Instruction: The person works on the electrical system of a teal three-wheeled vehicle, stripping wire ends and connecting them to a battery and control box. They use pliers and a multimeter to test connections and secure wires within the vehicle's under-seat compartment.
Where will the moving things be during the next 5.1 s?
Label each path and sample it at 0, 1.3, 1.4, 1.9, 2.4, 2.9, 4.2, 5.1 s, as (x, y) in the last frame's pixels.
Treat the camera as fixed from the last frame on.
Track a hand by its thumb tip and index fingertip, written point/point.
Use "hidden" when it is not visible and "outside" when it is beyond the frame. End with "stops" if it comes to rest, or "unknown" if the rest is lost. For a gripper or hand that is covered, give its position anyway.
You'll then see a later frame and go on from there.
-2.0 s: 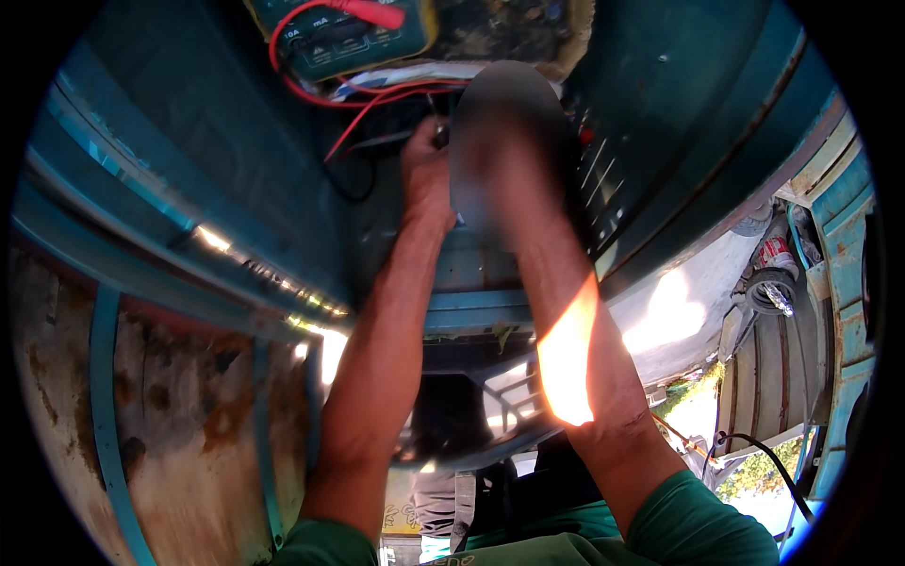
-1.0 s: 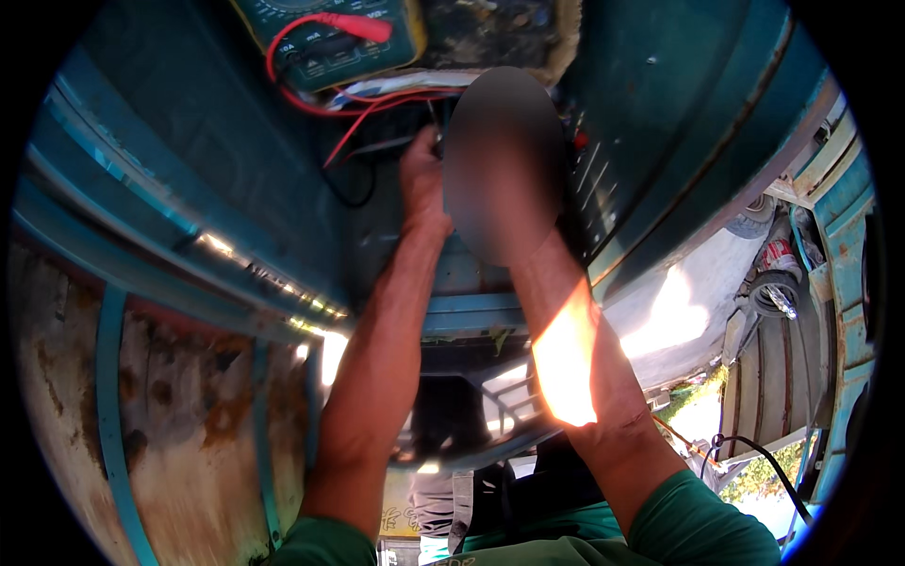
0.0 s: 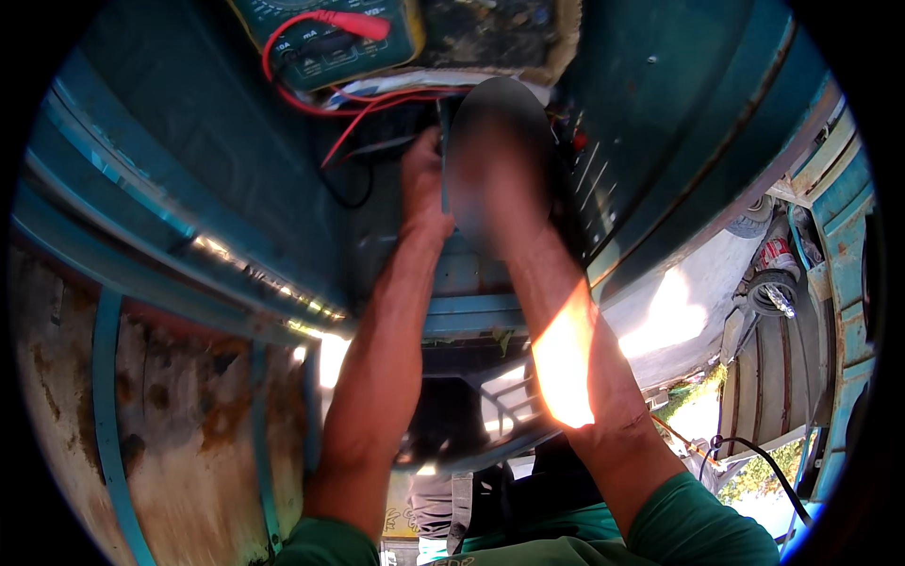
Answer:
small screwdriver: (441, 134) (418, 158) (417, 158) (419, 157) (423, 151) (429, 151) hidden (520, 173)
loose connector with yellow and green wires: hidden (462, 145) (461, 145) (461, 144) (460, 143) (464, 156) (486, 353) (495, 382)
wiring harness with white plug: hidden (500, 115) (499, 115) (492, 115) (485, 115) (545, 131) stops
left hand: (471, 142)/(466, 141) (452, 161)/(453, 153) (452, 160)/(453, 152) (457, 163)/(451, 153) (447, 159)/(450, 148) (455, 171)/(461, 148) (463, 175)/(475, 175) (542, 207)/(553, 193)
right hand: (475, 135)/(468, 136) (495, 119)/(462, 124) (496, 117)/(460, 120) (504, 115)/(481, 116) (488, 114)/(470, 134) (493, 147)/(486, 143) (495, 369)/(488, 346) (500, 393)/(495, 378)

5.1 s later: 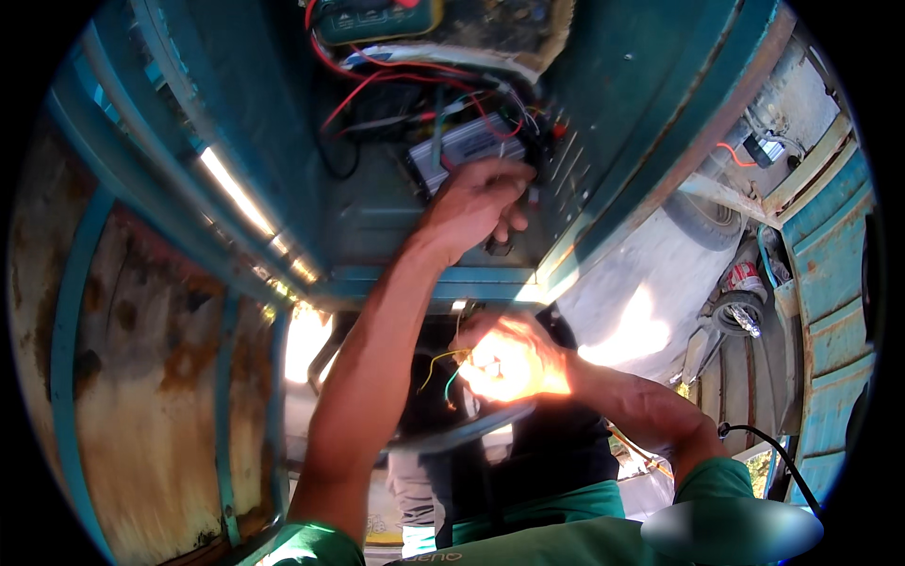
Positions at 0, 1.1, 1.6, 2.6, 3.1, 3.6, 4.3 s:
loose connector with yellow and green wires: (464, 355) (476, 356) (487, 325) (496, 163) hidden hidden hidden
wiring harness with white plug: (526, 119) (526, 119) (505, 139) (496, 136) (500, 157) (503, 144) (508, 125)
left hand: (518, 187)/(530, 177) (540, 185)/(541, 181) (495, 126)/(496, 125) (495, 136)/(494, 144) (496, 164)/(496, 162) (479, 171)/(484, 158) (477, 141)/(483, 126)
right hand: (468, 368)/(464, 349) (471, 367)/(477, 352) (481, 339)/(476, 316) (520, 158)/(502, 165) (515, 152)/(499, 164) (500, 168)/(497, 156) (502, 170)/(494, 168)

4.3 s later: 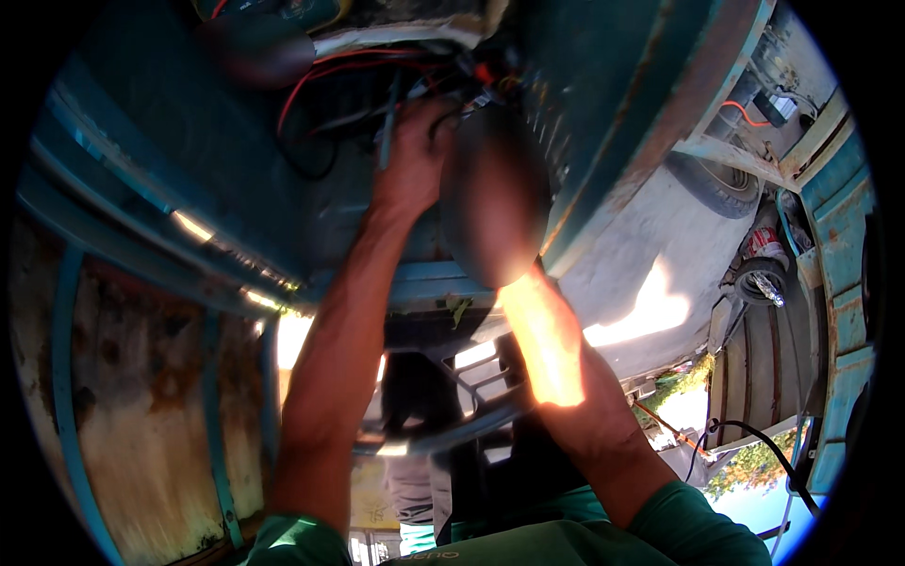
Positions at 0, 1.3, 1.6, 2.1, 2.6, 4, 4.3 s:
wiring harness with white plug: (481, 100) (477, 119) (498, 116) hidden hidden hidden hidden
left hand: (450, 122)/(455, 106) (449, 185)/(437, 182) (502, 182)/(499, 167) (501, 135)/(498, 136) (521, 154)/(509, 155) (491, 124)/(494, 106) (498, 121)/(492, 97)
right hand: (480, 150)/(474, 149) (437, 164)/(437, 150) (435, 168)/(442, 150) (428, 178)/(431, 166) (482, 154)/(486, 151) (418, 174)/(433, 168) (428, 171)/(438, 155)

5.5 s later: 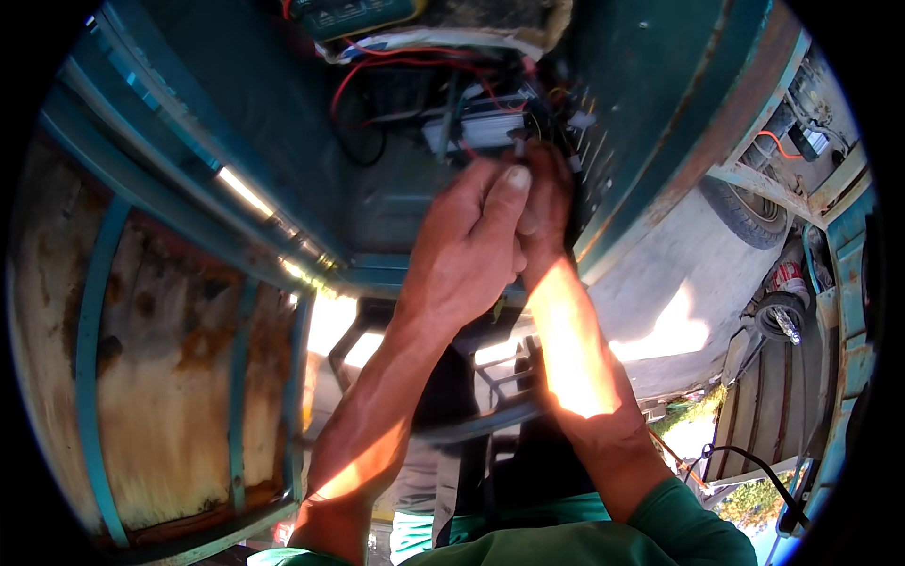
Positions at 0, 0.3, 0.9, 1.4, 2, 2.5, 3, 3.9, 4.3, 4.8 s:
small screwdriver: hidden (472, 228) (475, 202) (470, 197) (472, 194) (473, 190) (473, 189) (462, 184) (466, 199) (458, 199)
wiring harness with white plug: (519, 143) (520, 139) (509, 143) (508, 145) (507, 145) (506, 141) (500, 143) (503, 142) (507, 143) hidden
left hand: (521, 180)/(522, 189) (475, 234)/(475, 217) (469, 218)/(466, 186) (467, 218)/(463, 187) (466, 216)/(463, 185) (466, 213)/(463, 183) (465, 212)/(461, 180) (451, 202)/(458, 181) (467, 210)/(460, 203) (494, 199)/(489, 182)
right hand: (508, 152)/(508, 152) (528, 142)/(515, 140) (518, 144)/(508, 147) (514, 148)/(505, 152) (516, 146)/(505, 152) (519, 137)/(504, 141) (515, 140)/(500, 144) (506, 153)/(492, 155) (508, 153)/(497, 149) (489, 167)/(483, 158)

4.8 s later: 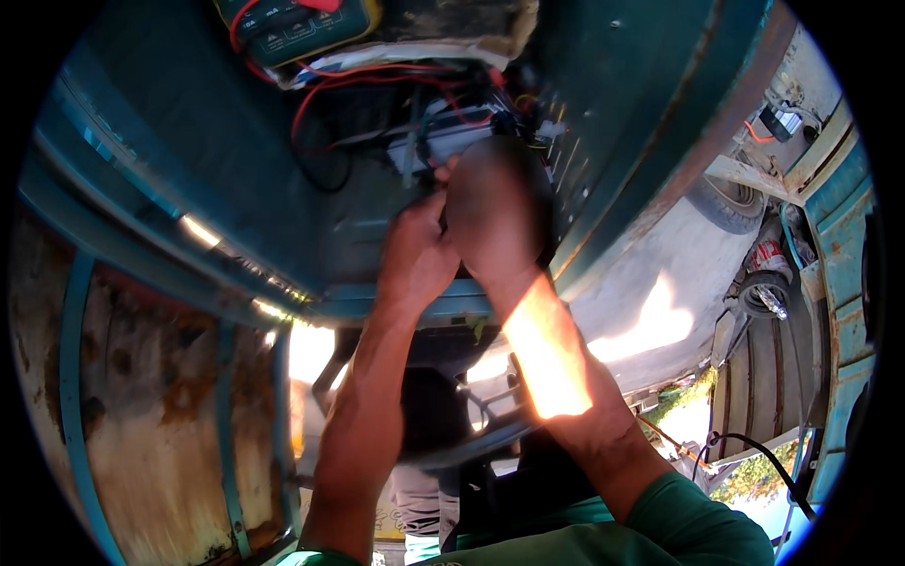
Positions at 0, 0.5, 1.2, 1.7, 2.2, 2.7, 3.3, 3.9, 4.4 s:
small screwdriver: (431, 222) (423, 223) (426, 210) (396, 200) (416, 178) (405, 160) (411, 156) (433, 161) (427, 164)
loose connector with yellow and green wires: hidden hidden (417, 234) (426, 196) (438, 179) (438, 172) stops
left hand: (468, 218)/(462, 200) (444, 247)/(436, 230) (429, 244)/(421, 221) (444, 200)/(430, 186) (452, 186)/(448, 170) (450, 165)/(450, 168) (449, 165)/(448, 168) (450, 173)/(445, 169) (455, 179)/(443, 172)
right hand: (461, 185)/(454, 176) (450, 186)/(450, 173) (493, 159)/(482, 163) (497, 153)/(481, 175) (497, 154)/(484, 175) (493, 155)/(475, 172) (490, 157)/(470, 163) (486, 156)/(478, 154) (486, 161)/(470, 163)

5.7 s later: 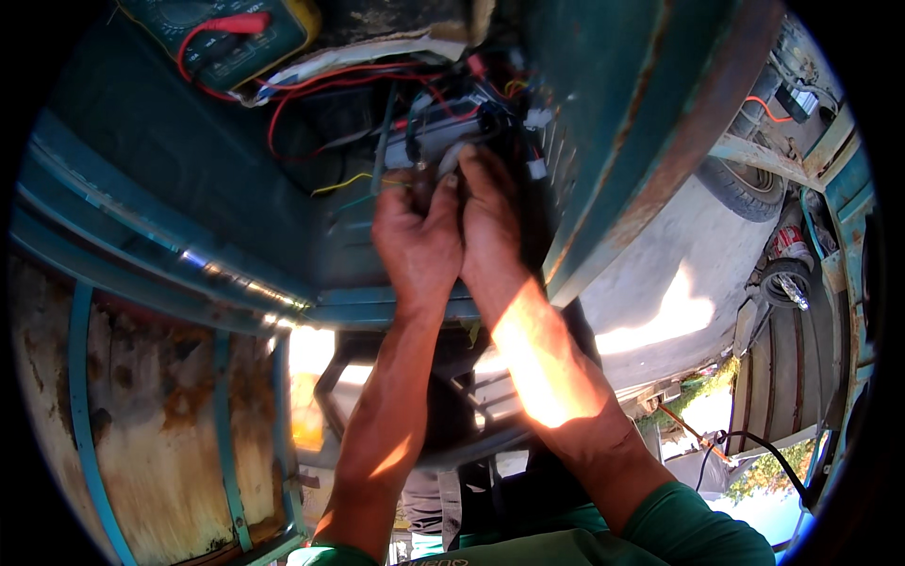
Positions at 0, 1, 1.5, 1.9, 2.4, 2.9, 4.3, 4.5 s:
small screwdriver: (421, 167) (433, 185) (436, 178) (434, 172) (425, 170) (429, 166) (406, 156) (418, 160)

